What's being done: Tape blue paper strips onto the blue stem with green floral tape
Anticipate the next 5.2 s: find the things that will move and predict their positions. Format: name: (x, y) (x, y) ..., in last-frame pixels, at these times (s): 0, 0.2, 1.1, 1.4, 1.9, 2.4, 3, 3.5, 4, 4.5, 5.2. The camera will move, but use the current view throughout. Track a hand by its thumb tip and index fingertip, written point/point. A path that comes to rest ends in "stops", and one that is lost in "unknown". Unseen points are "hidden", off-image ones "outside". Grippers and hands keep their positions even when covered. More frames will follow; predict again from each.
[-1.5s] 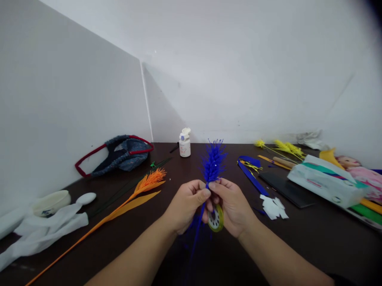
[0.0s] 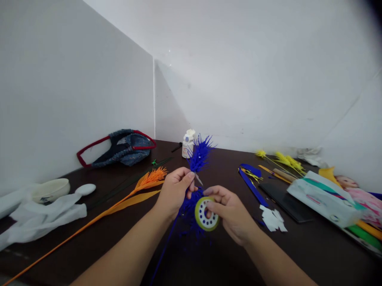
blue paper wheat stalk: (198, 161) (191, 159) (188, 161) (192, 162) (193, 162) (195, 163) stops
yellow-green tape roll with white core: (207, 214) (204, 211) (163, 205) (166, 206) (167, 207) (168, 208) (169, 208) (168, 211) (166, 212) (167, 213) (167, 215)
small twisted blue paper strip: hidden hidden hidden hidden hidden hidden hidden (218, 187) (203, 177) (199, 174) (198, 171)
left hand: (195, 172)/(195, 180) (192, 169)/(191, 176) (186, 167)/(189, 175) (191, 170)/(192, 177) (193, 172)/(194, 178) stops
right hand: (205, 206)/(205, 197) (209, 201)/(210, 195) (215, 208)/(208, 202) (216, 207)/(210, 207) (218, 200)/(211, 199) (219, 205)/(216, 205) (213, 217)/(207, 217) (219, 186)/(217, 183) (205, 177)/(202, 173) (206, 174)/(201, 176) (204, 173)/(200, 172)

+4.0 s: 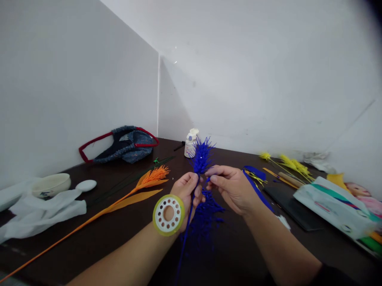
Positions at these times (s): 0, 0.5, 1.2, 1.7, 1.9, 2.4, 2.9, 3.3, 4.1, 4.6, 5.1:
blue paper wheat stalk: (201, 163) (202, 164) (203, 163) (203, 162) (204, 163) (208, 169) (211, 174) (214, 177) (218, 180) (204, 164) (192, 159)
yellow-green tape roll with white core: (168, 214) (169, 216) (169, 218) (169, 219) (172, 220) (202, 197) (217, 228) (227, 231) (224, 229) (225, 220) (167, 211)
small twisted blue paper strip: (208, 179) (205, 175) (203, 172) (202, 173) (203, 173) hidden hidden hidden hidden hidden hidden
left hand: (199, 172)/(200, 182) (199, 173)/(200, 183) (200, 174)/(203, 183) (200, 175)/(203, 184) (201, 174)/(203, 187) (204, 182)/(200, 194) (206, 184)/(201, 195) (209, 185)/(205, 196) (217, 193)/(213, 206) (201, 176)/(201, 186) (193, 171)/(195, 178)
right hand: (210, 179)/(208, 174) (212, 176)/(207, 178) (209, 175)/(205, 173) (209, 174)/(204, 173) (210, 175)/(205, 173) (208, 182)/(211, 177) (207, 194)/(209, 197) (211, 190)/(215, 199) (214, 191)/(217, 197) (220, 192)/(217, 189) (176, 221)/(169, 198)

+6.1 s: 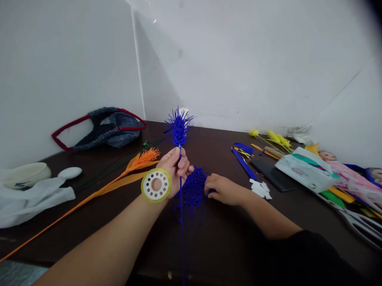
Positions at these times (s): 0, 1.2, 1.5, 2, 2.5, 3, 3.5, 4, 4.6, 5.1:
blue paper wheat stalk: (180, 135) (183, 138) (184, 138) (187, 138) (186, 139) (184, 136) (188, 137) (189, 136) (200, 147) (202, 149)
yellow-green tape roll with white core: (156, 185) (159, 189) (160, 189) (162, 191) (173, 197) (155, 191) (158, 193) (166, 197) (191, 191) (212, 194)
small twisted blue paper strip: hidden (198, 149) (194, 149) (189, 148) (198, 144) (181, 149) (187, 150) hidden hidden hidden
left hand: (180, 149)/(184, 153) (185, 148)/(188, 157) (184, 148)/(189, 157) (187, 150)/(191, 159) (186, 150)/(191, 158) (181, 150)/(187, 155) (185, 149)/(192, 159) (189, 151)/(192, 161) (196, 161)/(191, 171) (197, 162)/(193, 173)
right hand: (210, 197)/(206, 198) (199, 147)/(198, 146) (194, 149)/(194, 146) (192, 149)/(191, 146) (200, 143)/(200, 140) (194, 150)/(179, 152) (195, 151)/(188, 153) (196, 149)/(191, 146) (195, 174)/(199, 165) (207, 170)/(202, 167)

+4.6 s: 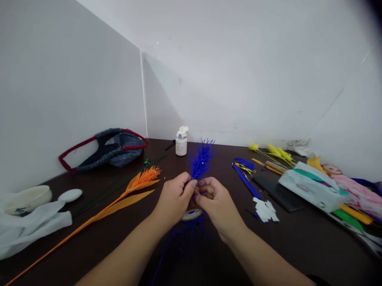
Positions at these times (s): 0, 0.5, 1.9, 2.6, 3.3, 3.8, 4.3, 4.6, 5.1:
blue paper wheat stalk: (199, 167) (200, 169) (206, 174) (208, 171) (180, 157) (176, 157) (182, 157) stops
yellow-green tape roll with white core: (191, 214) (212, 218) (211, 226) (213, 224) (165, 219) (150, 211) (155, 214) (158, 215) (157, 216)
left hand: (196, 181)/(191, 193) (196, 182)/(193, 193) (206, 190)/(208, 212) (202, 185)/(199, 194) (182, 167)/(179, 178) (176, 168)/(178, 183) (183, 171)/(181, 181) (183, 171)/(184, 180) (185, 171)/(183, 185)
right hand: (195, 196)/(198, 185) (207, 191)/(202, 188) (201, 188)/(208, 196) (205, 184)/(209, 190) (177, 212)/(181, 205) (188, 202)/(181, 200) (190, 186)/(177, 170) (189, 185)/(176, 168) (194, 179)/(181, 158)

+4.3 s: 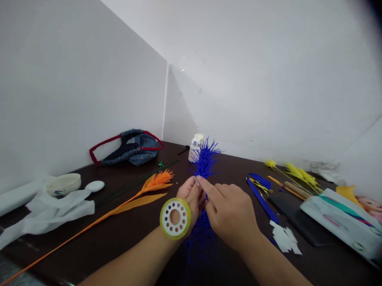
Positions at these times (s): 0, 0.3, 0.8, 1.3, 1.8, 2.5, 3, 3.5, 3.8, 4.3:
blue paper wheat stalk: (204, 166) (205, 166) (206, 165) (206, 168) (210, 171) stops
yellow-green tape roll with white core: (175, 218) (178, 220) (177, 220) (177, 223) (214, 228) (213, 228) (210, 216) (213, 220) stops
left hand: (206, 180)/(200, 190) (205, 180)/(204, 189) (207, 181)/(202, 193) (205, 182)/(203, 194) (209, 188)/(204, 198) stops
right hand: (209, 196)/(197, 178) (209, 195)/(197, 175) (214, 190)/(203, 167) (221, 185)/(211, 163) (222, 184)/(212, 165) (229, 181)/(218, 167) (226, 185)/(215, 168) (232, 184)/(221, 164) (230, 185)/(217, 169) (229, 184)/(215, 167)

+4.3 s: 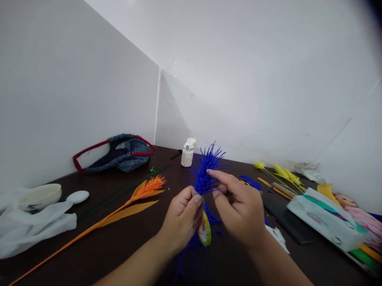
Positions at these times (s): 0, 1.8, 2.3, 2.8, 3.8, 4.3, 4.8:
blue paper wheat stalk: (205, 176) (198, 172) (191, 171) (192, 172) (202, 176) (202, 178) (206, 182)
yellow-green tape roll with white core: (205, 229) (219, 233) (162, 219) (167, 206) (171, 214) (171, 215) (176, 216)
small twisted blue paper strip: hidden hidden hidden hidden (225, 209) (227, 215) (222, 202)
left hand: (202, 194)/(198, 207) (196, 186)/(195, 198) (193, 183)/(194, 193) (193, 185)/(196, 193) (202, 190)/(202, 202) (203, 191)/(205, 203) (208, 195)/(208, 206)
right hand: (219, 190)/(206, 174) (211, 220)/(203, 207) (151, 271)/(152, 229) (216, 227)/(210, 217) (225, 204)/(222, 201) (224, 207)/(222, 206) (221, 196)/(223, 193)

